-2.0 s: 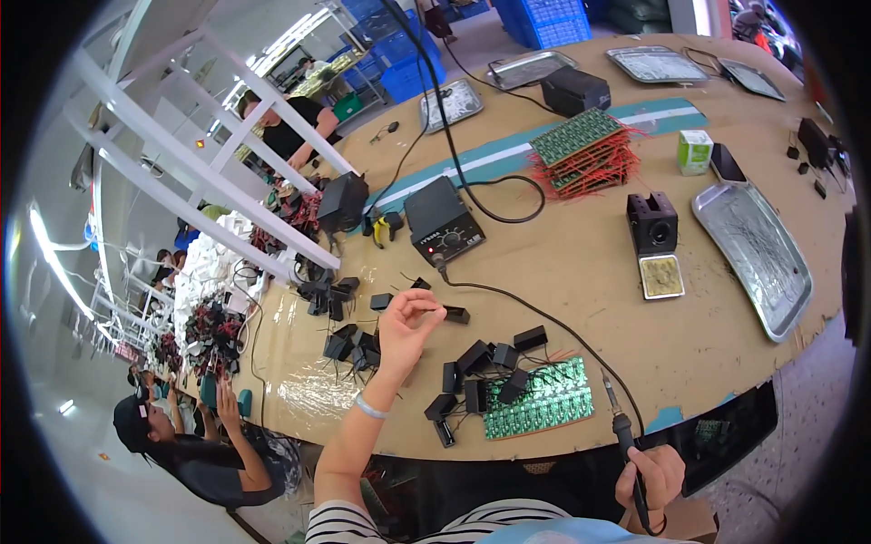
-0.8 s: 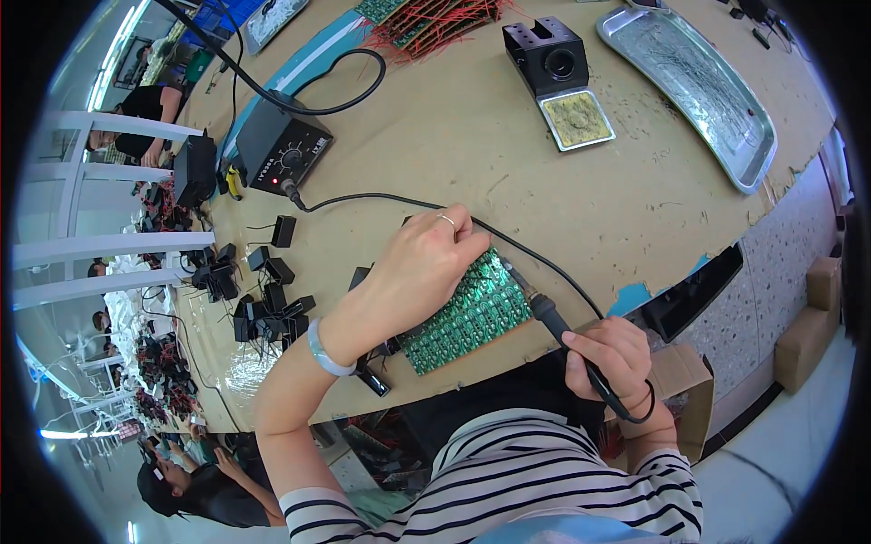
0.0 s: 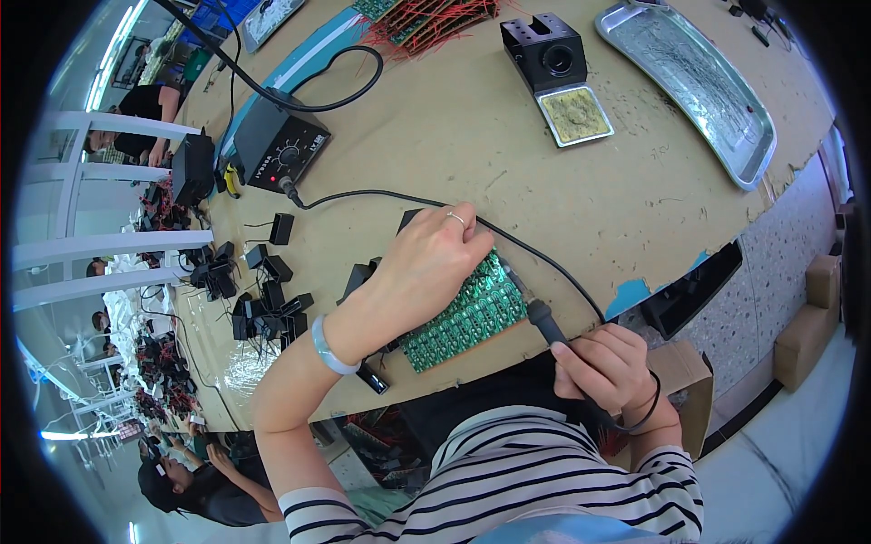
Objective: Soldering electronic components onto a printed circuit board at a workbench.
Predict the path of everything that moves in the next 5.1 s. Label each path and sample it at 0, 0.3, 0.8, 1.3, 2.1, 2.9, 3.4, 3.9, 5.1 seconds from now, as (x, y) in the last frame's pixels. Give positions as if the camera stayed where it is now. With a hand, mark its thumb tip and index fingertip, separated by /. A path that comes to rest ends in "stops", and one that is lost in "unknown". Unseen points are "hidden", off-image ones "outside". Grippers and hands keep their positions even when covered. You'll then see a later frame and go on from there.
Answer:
soldering iron: (544, 322) (577, 325) (581, 326) (578, 332) (558, 336) (586, 338) (600, 341) (558, 356) (477, 386)
black box component with wires: (410, 219) (410, 218) (421, 211) (433, 202) (438, 204) (438, 201) (440, 215) (428, 219) (428, 219)
black box component with wires: (280, 228) (280, 228) (280, 228) (280, 228) (280, 228) (280, 228) (280, 228) (280, 228) (343, 366)
left hand: (467, 253)/(478, 243) (465, 255)/(476, 244) (454, 239)/(486, 214) (451, 252)/(463, 245) (485, 264)/(491, 261) (489, 262)/(491, 258) (439, 261)/(441, 235) (277, 220)/(256, 194) (403, 362)/(402, 349)
right hand: (563, 353)/(556, 342) (596, 362)/(594, 349) (599, 363)/(597, 350) (598, 368)/(597, 356) (580, 367)/(578, 359) (606, 376)/(605, 364) (618, 382)/(620, 368) (584, 394)/(580, 381) (509, 405)/(497, 403)

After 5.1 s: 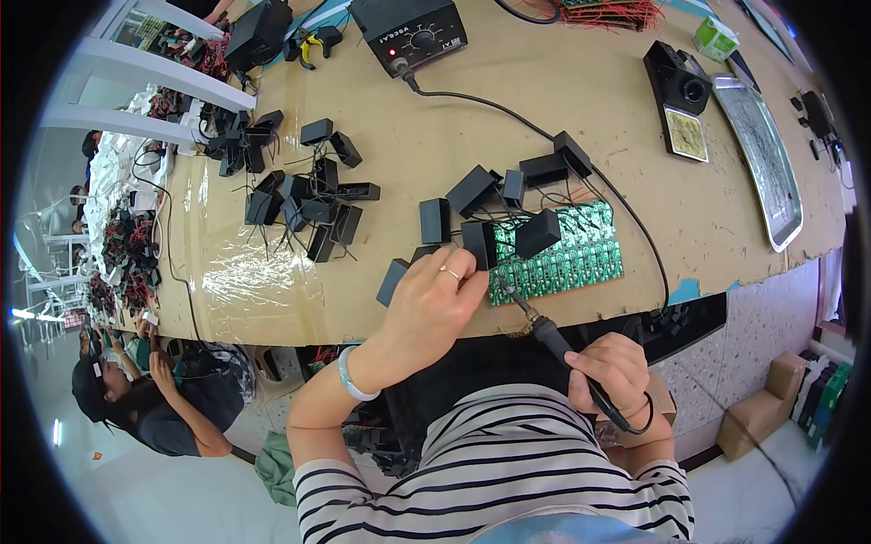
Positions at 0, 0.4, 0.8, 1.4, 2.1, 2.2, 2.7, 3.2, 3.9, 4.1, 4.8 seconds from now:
soldering iron: (550, 336) (550, 336) (548, 339) (575, 340) (572, 344) (572, 346) (562, 356) (564, 356) (558, 358) (554, 359) (545, 364)
black box component with wires: (393, 282) (394, 278) (396, 278) (401, 249) (402, 258) (402, 258) (406, 257) (416, 250) stops
left hand: (468, 294)/(475, 279) (469, 293)/(470, 284) (471, 295)/(471, 287) (462, 294)/(472, 278) (438, 318)/(469, 294) (447, 304)/(481, 285) (467, 302)/(480, 296) (432, 294)/(453, 269) (469, 300)/(485, 287) (471, 310)/(486, 289) (474, 301)/(485, 289)
right hand: (575, 362)/(571, 356) (572, 363)/(570, 359) (575, 367)/(570, 361) (596, 371)/(597, 362) (594, 371)/(594, 367) (595, 376)/(594, 369) (585, 383)/(584, 377) (587, 383)/(587, 377) (582, 383)/(580, 377) (576, 385)/(575, 378) (562, 393)/(562, 390)

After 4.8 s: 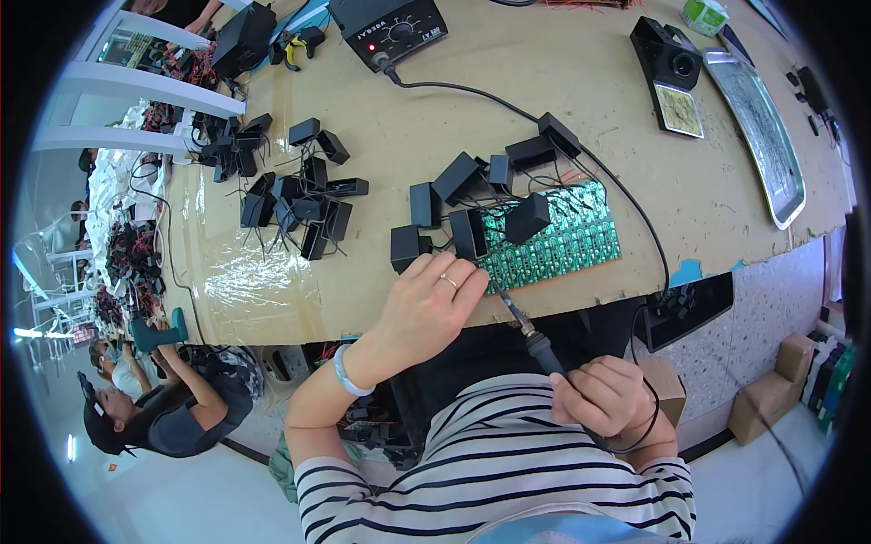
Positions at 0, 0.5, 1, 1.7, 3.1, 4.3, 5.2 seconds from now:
soldering iron: (543, 352) (572, 347) (575, 346) (570, 339) (567, 332) (553, 328) (583, 332)
black box component with wires: (336, 220) (336, 220) (336, 220) (339, 214) hidden hidden (433, 301)
left hand: (468, 291)/(478, 278) (470, 295)/(474, 281) (461, 296)/(476, 276) (337, 238)/(334, 222) (472, 280)/(483, 265) (475, 277)/(484, 257) (463, 304)/(475, 277)
right hand: (562, 382)/(561, 379) (588, 383)/(588, 377) (592, 380)/(593, 372) (589, 364)/(587, 363) (588, 360)/(585, 352) (576, 357)/(571, 351) (602, 365)/(603, 357)

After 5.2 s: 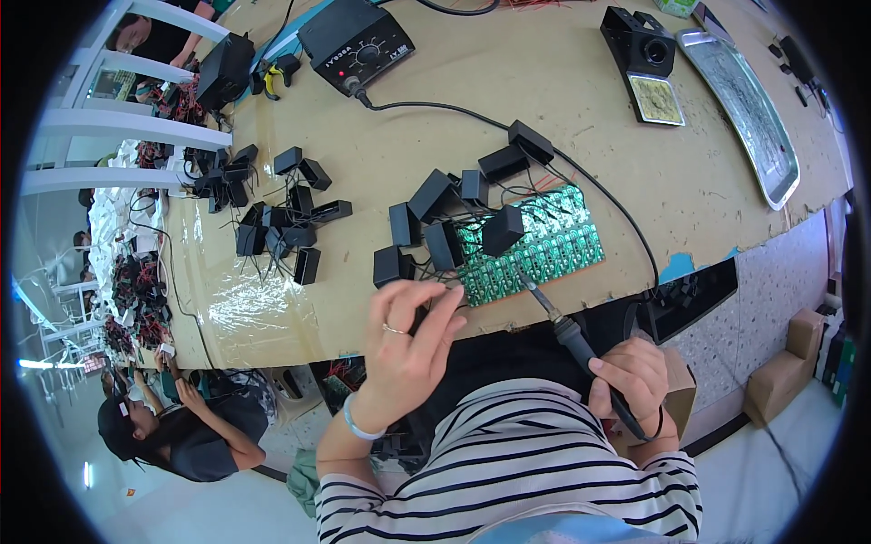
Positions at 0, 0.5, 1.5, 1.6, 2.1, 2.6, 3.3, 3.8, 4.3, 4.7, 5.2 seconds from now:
soldering iron: (572, 337) (561, 349) (544, 353) (546, 354) (578, 347) (592, 344) (587, 344) (564, 334) (551, 327) (561, 338) (577, 339)
black box component with wires: (419, 317) (403, 307) (406, 297) (405, 297) (400, 297) (409, 315) stops
black box component with wires: (298, 237) (298, 237) (298, 237) (298, 237) (298, 237) (297, 235) (308, 248) (404, 260) stops
left hand: (450, 318)/(458, 291) (470, 312)/(481, 293) (477, 304)/(480, 296) (477, 302)/(479, 297) (472, 300)/(475, 297) (332, 238)/(316, 238) (244, 244)/(262, 231) (473, 287)/(485, 271) (477, 284)/(478, 275) stops
right hand: (594, 368)/(592, 362) (590, 374)/(584, 368) (563, 390)/(563, 381) (566, 390)/(564, 380) (600, 381)/(598, 375) (610, 378)/(611, 368) (607, 378)/(606, 370) (590, 361)/(585, 356) (574, 353)/(571, 347) (579, 367)/(580, 359) (600, 368)/(598, 362)

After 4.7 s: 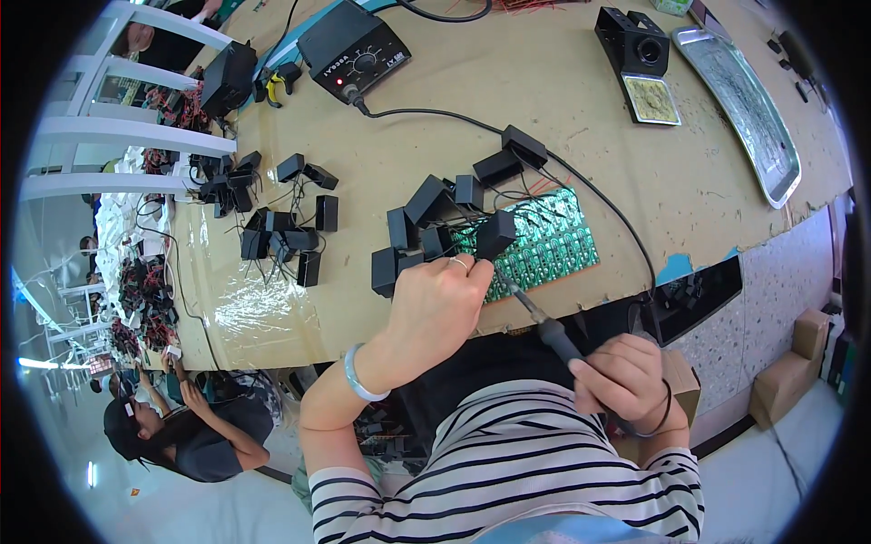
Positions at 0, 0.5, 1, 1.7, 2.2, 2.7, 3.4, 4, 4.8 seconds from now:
soldering iron: (557, 339) (573, 340) (586, 337) (559, 352) (546, 356) (595, 348) (597, 338) (582, 333) (559, 327)
black box component with wires: (327, 214) (327, 214) (327, 214) (327, 214) (327, 214) (327, 214) (327, 214) (360, 229) (407, 250)
left hand: (475, 283)/(471, 280) (471, 285)/(472, 274) (456, 236)/(460, 218) (472, 303)/(486, 285) (475, 309)/(477, 298) (474, 309)/(477, 297) (334, 235)/(305, 203) (464, 291)/(495, 262) (477, 283)/(487, 264)
right hand: (575, 368)/(575, 360) (596, 369)/(593, 363) (607, 370)/(604, 362) (585, 377)/(579, 370) (560, 391)/(565, 382) (611, 380)/(610, 371) (617, 374)/(619, 363) (605, 363)/(601, 355) (581, 354)/(578, 345)

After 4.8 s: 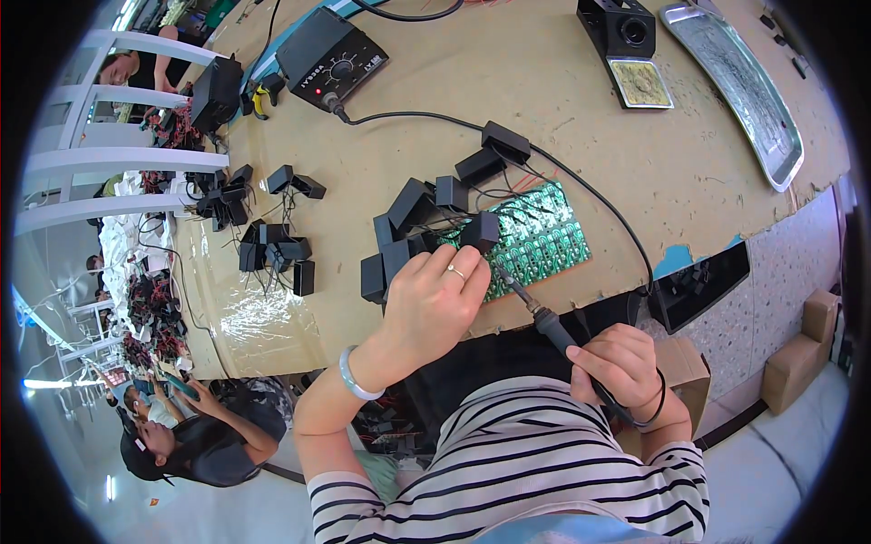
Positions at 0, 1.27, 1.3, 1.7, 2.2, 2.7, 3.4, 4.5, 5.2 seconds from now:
soldering iron: (553, 328) (587, 333) (586, 333) (584, 341) (568, 349) (563, 347) (554, 354) (593, 343) (592, 336)
black box component with wires: (396, 257) (408, 272) (409, 273) (406, 275) hidden hidden hidden hidden (438, 302)
left hand: (468, 286)/(476, 267) (435, 265)/(433, 235) (426, 264)/(429, 235) (415, 277)/(459, 244) (475, 300)/(488, 292) (482, 292)/(491, 284) (485, 293)/(490, 282) (466, 293)/(472, 285) (320, 265)/(304, 254)
right hand: (577, 355)/(571, 346) (608, 364)/(607, 355) (608, 365)/(607, 355) (606, 372)/(605, 364) (595, 374)/(592, 368) (593, 371)/(586, 368) (575, 385)/(571, 380) (613, 375)/(609, 369) (605, 380)/(609, 365)

